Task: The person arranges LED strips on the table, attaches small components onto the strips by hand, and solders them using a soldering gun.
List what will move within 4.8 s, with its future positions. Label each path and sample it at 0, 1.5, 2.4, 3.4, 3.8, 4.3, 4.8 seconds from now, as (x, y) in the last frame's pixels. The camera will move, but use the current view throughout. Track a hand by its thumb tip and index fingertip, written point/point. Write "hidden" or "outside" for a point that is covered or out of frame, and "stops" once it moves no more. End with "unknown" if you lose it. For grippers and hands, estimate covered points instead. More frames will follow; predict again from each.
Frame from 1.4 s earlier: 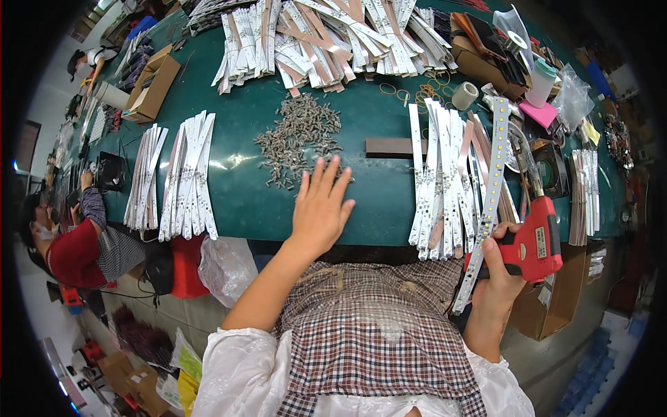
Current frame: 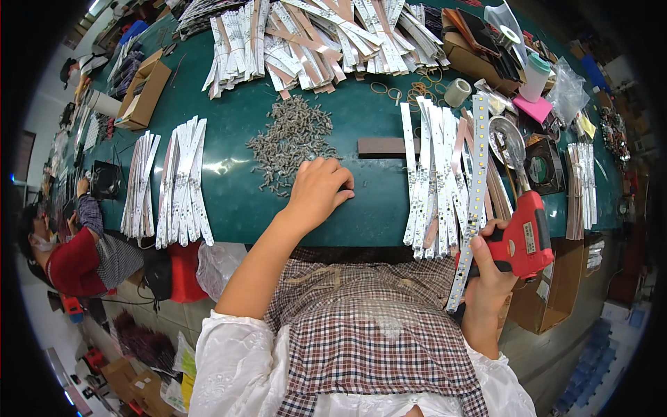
red soldering gun: (527, 225) (469, 203) (467, 206) (465, 210) (463, 209) (490, 230) (435, 234)
white LED strip: (477, 200) (407, 194) (409, 197) (405, 201) (403, 201) (382, 183) (383, 183)
left hand: (350, 193)/(346, 186) (393, 198)/(396, 198) (396, 200)/(399, 200) (396, 199)/(397, 197) (395, 198)/(397, 198) (377, 174)/(374, 174) (373, 178)/(377, 169)
right hand: (474, 240)/(500, 221) (418, 227)/(434, 211) (417, 231)/(433, 214) (410, 229)/(430, 211) (408, 229)/(426, 210) (452, 246)/(462, 229) (414, 258)/(419, 253)

